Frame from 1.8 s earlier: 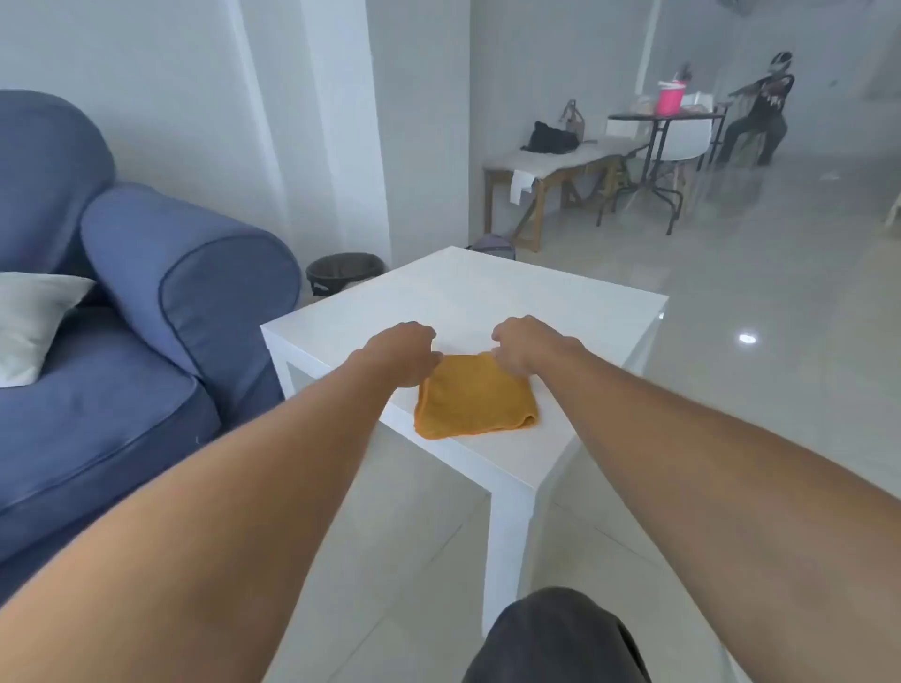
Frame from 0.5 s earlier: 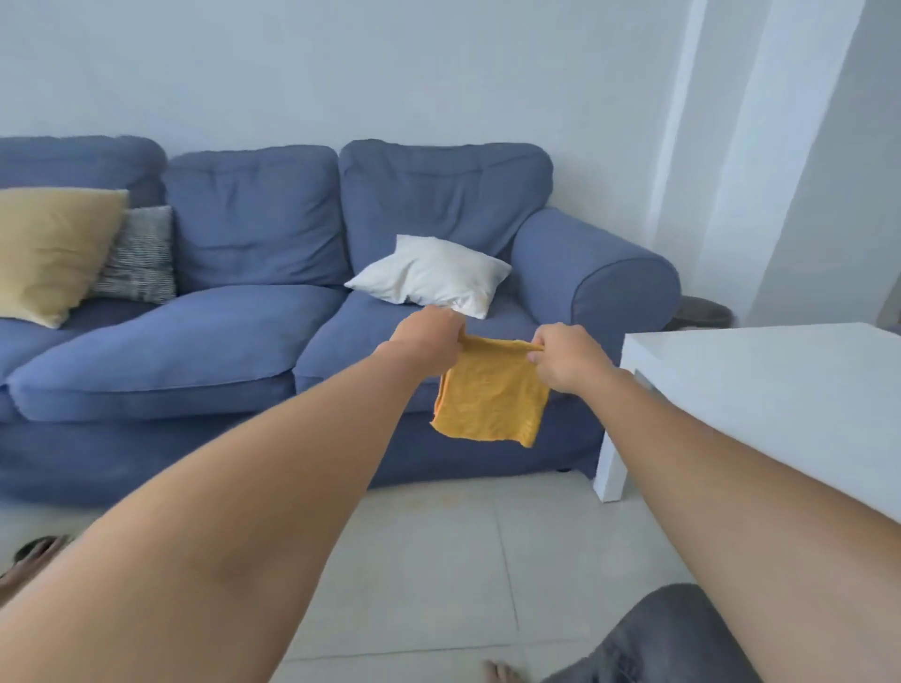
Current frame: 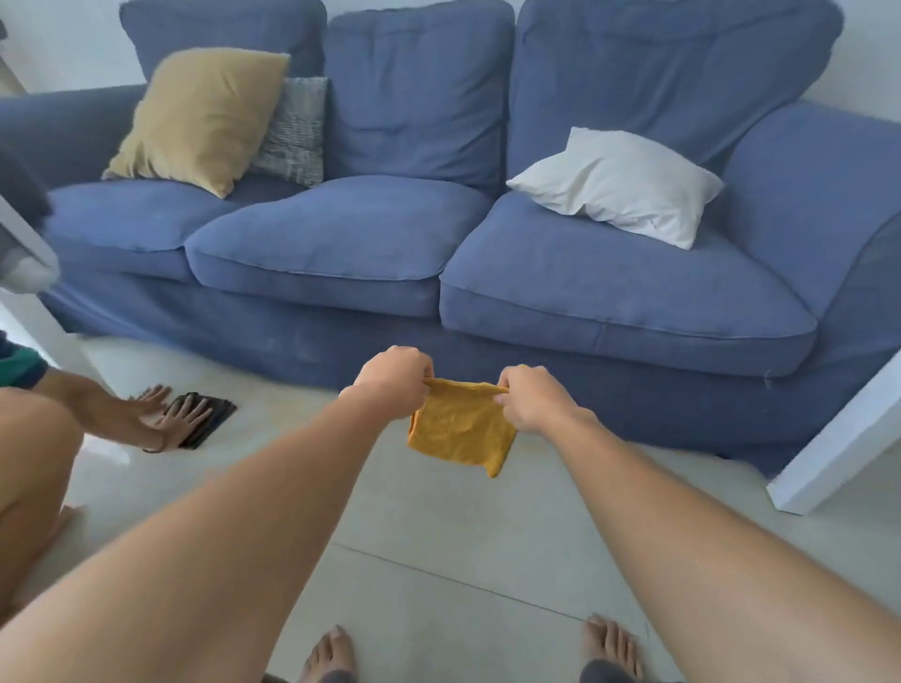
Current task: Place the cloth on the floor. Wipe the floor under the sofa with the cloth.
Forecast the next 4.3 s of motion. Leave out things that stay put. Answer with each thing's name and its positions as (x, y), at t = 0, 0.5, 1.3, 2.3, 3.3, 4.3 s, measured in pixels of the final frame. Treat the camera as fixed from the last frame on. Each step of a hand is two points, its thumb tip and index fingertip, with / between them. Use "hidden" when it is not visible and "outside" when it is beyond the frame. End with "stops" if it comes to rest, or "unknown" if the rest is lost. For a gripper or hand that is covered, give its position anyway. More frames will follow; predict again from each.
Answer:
folded yellow cloth: (462, 423) (413, 462) (407, 443) (382, 458) (399, 444) (405, 442)
left hand: (422, 381)/(428, 381) (382, 435)/(390, 435) (418, 443)/(417, 421) (405, 460)/(406, 439) (423, 444)/(419, 425) (430, 440)/(423, 422)
right hand: (493, 395)/(500, 400) (441, 442)/(439, 443) (440, 495)/(451, 470) (482, 504)/(495, 482) (507, 516)/(519, 489) (520, 524)/(534, 498)

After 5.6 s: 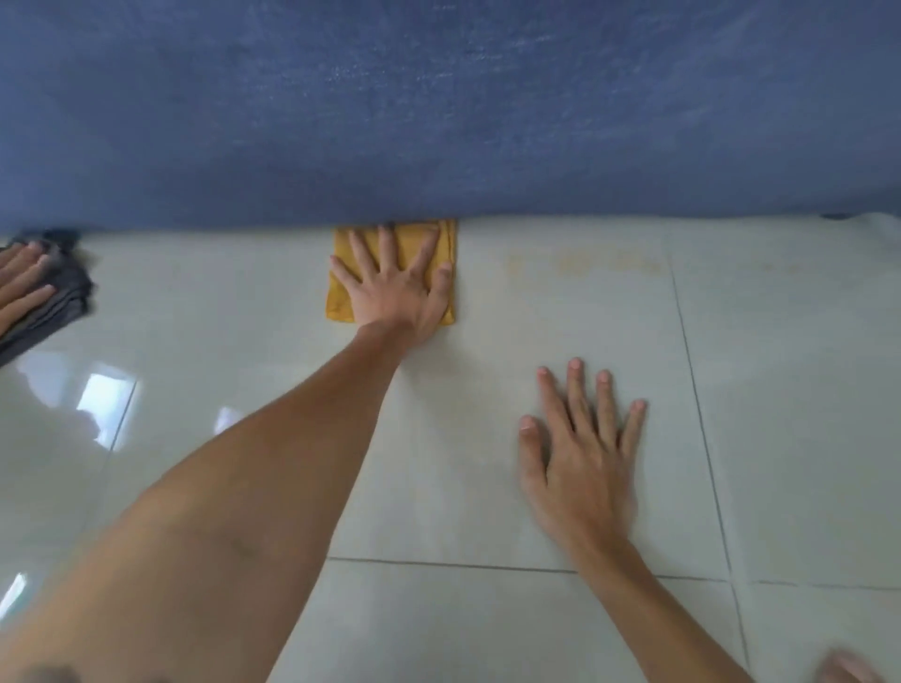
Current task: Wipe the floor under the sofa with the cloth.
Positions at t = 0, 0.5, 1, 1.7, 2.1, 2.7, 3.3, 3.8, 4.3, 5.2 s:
folded yellow cloth: (393, 270) (414, 453) (479, 268) (459, 406) (557, 264) (574, 434) (755, 299) (629, 302) (851, 339) (254, 459)
left hand: (446, 265)/(429, 231) (469, 477)/(468, 417) (537, 271)/(518, 232) (514, 423)/(505, 367) (616, 272)/(600, 231) (629, 469)/(631, 404) (821, 327)/(809, 280) (685, 322)/(677, 274) outside (308, 458)/(297, 401)
right hand: (535, 421)/(552, 372) (659, 425)/(678, 381) (660, 423)/(685, 377) (733, 440)/(755, 393) (729, 437)/(755, 392) (824, 443)/(853, 407) (847, 443)/(859, 412) (877, 435)/outside outside (556, 461)/(575, 418)

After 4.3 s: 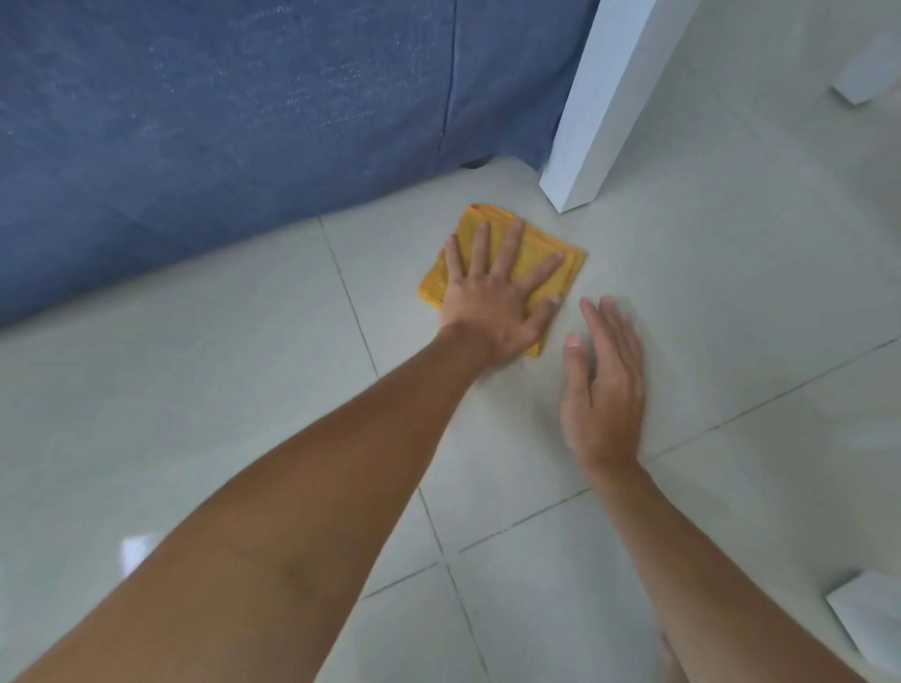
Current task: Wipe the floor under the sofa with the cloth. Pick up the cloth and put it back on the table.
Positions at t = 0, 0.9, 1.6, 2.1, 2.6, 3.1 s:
folded yellow cloth: (503, 276) outside (120, 607) (154, 611) (135, 607) outside
left hand: (556, 297)/(556, 250) outside (196, 588)/(171, 522) outside/(123, 675) outside/(96, 634) outside
right hand: (580, 339)/(589, 307) (236, 528)/(260, 466) (246, 530)/(279, 460) outside/(226, 666) (257, 677)/(217, 677) outside

